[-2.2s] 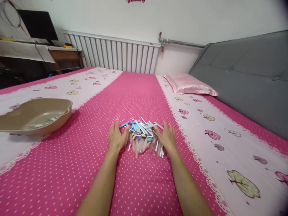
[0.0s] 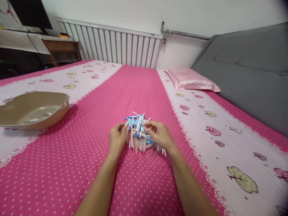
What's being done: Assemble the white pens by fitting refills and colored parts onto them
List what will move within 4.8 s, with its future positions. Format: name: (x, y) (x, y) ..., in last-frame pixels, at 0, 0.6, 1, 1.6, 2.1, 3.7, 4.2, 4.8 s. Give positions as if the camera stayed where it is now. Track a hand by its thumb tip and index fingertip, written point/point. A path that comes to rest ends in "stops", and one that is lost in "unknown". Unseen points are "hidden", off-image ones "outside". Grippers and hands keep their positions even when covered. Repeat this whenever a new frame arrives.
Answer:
translucent white pen barrel: (126, 126) (121, 124) (119, 125) (119, 126) (136, 130) (146, 132) (146, 131) (124, 127)
thin white pen refill: (132, 137) (132, 137) (131, 132) (131, 138) (170, 115) (157, 118) (154, 119) hidden
left hand: (128, 125)/(128, 125) (122, 125)/(123, 124) (121, 126)/(122, 125) (119, 125)/(122, 128) (138, 127)/(139, 134) (147, 134)/(152, 136) (146, 133)/(150, 136) (131, 130)/(129, 129)
right hand: (147, 129)/(142, 126) (131, 146)/(130, 143) (132, 143)/(130, 141) (135, 137)/(131, 137) (168, 114)/(174, 107) (159, 117)/(164, 105) (154, 119)/(157, 108) (148, 124)/(145, 113)

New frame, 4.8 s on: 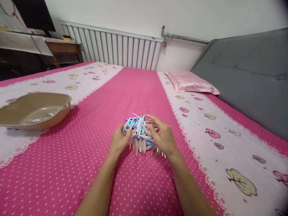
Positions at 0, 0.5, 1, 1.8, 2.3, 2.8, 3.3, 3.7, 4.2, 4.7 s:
translucent white pen barrel: (125, 128) (124, 129) (125, 129) (123, 126) (136, 131) (144, 131) (144, 131) (144, 131) (143, 132) (142, 142)
blue pen tube section: hidden hidden hidden hidden (151, 123) (159, 119) (155, 120) (153, 121) stops
left hand: (131, 131)/(129, 131) (128, 129)/(125, 132) (128, 130)/(125, 133) (130, 126)/(129, 127) (147, 131)/(146, 130) (143, 132)/(146, 138) (143, 132)/(146, 139) (143, 132)/(147, 138) (144, 132)/(147, 138) (145, 133)/(152, 140)
right hand: (149, 125)/(146, 115) (148, 128)/(144, 119) (147, 128)/(143, 120) (148, 127)/(145, 119) (147, 126)/(145, 125) (156, 119)/(153, 116) (152, 121)/(149, 119) (150, 123)/(147, 120) (147, 127)/(145, 120) (148, 127)/(146, 121)

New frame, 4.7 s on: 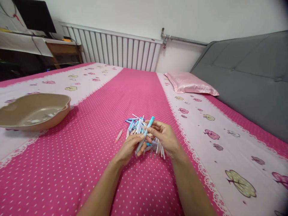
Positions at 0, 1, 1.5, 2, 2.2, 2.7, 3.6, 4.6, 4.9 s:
left hand: (144, 134)/(151, 142) (145, 136)/(152, 145) (145, 136)/(152, 145) (146, 136)/(153, 145) (146, 137)/(152, 146) (144, 135)/(151, 144) (144, 135)/(151, 144) (148, 140)/(151, 151) (149, 140)/(150, 151)
right hand: (148, 128)/(145, 123) (147, 131)/(147, 127) (148, 132)/(146, 122) (146, 131)/(146, 125) (144, 130)/(145, 126) (148, 131)/(145, 121) (148, 131)/(145, 121) (147, 136)/(141, 125) (147, 135)/(141, 125)

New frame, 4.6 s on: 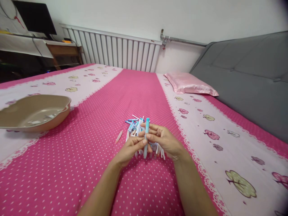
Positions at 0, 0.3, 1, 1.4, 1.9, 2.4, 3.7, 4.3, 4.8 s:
translucent white pen barrel: (146, 146) (145, 146) (144, 142) (138, 134) (139, 134) (140, 135) (145, 139) (143, 136) (133, 131)
blue pen tube section: (148, 125) (149, 125) (146, 123) (137, 118) (139, 119) (140, 120) (152, 128) (146, 122) (130, 116)
small blue pen end cap: hidden hidden hidden hidden hidden hidden (156, 122) (147, 116) (129, 109)
left hand: (148, 140)/(151, 152) (149, 140)/(150, 152) (149, 138)/(150, 143) (143, 132)/(144, 136) (144, 133)/(145, 135) (145, 135)/(145, 132) (150, 141)/(151, 138) (147, 138)/(149, 136) (138, 131)/(137, 128)
right hand: (147, 136)/(141, 126) (147, 135)/(141, 126) (145, 133)/(142, 124) (153, 144)/(148, 143) (149, 141)/(148, 139) (149, 143)/(148, 144) (156, 124)/(156, 120) (154, 126)/(154, 118) (136, 146)/(137, 143)

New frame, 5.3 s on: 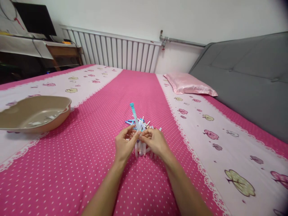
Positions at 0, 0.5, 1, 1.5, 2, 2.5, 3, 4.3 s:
translucent white pen barrel: (137, 125) (170, 119) (183, 122) (181, 121) (180, 121) (179, 121) (179, 121) (185, 124)
blue pen tube section: (134, 111) (171, 107) (181, 112) (178, 114) (177, 115) (177, 114) (177, 114) (185, 121)
small blue pen end cap: (132, 105) (171, 102) (180, 108) (177, 111) (176, 111) (176, 111) (176, 111) (184, 117)
left hand: (140, 132)/(136, 126) (144, 135)/(143, 134) (143, 135)/(142, 135) (144, 136)/(142, 135) (143, 136)/(142, 135) (144, 136)/(142, 136) (144, 136)/(142, 136) (104, 204)/(98, 181)
right hand: (139, 137)/(141, 137) (169, 126)/(169, 126) (185, 127)/(185, 127) (183, 125)/(186, 125) (182, 124)/(186, 124) (181, 124)/(184, 125) (181, 124)/(184, 125) outside

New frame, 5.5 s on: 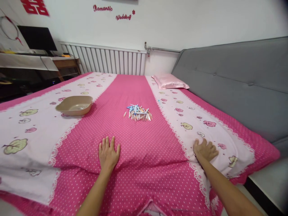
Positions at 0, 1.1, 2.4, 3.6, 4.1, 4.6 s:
right hand: (198, 140)/(204, 140) (198, 140)/(204, 140) (197, 140)/(204, 140) (184, 113)/(190, 114) unknown

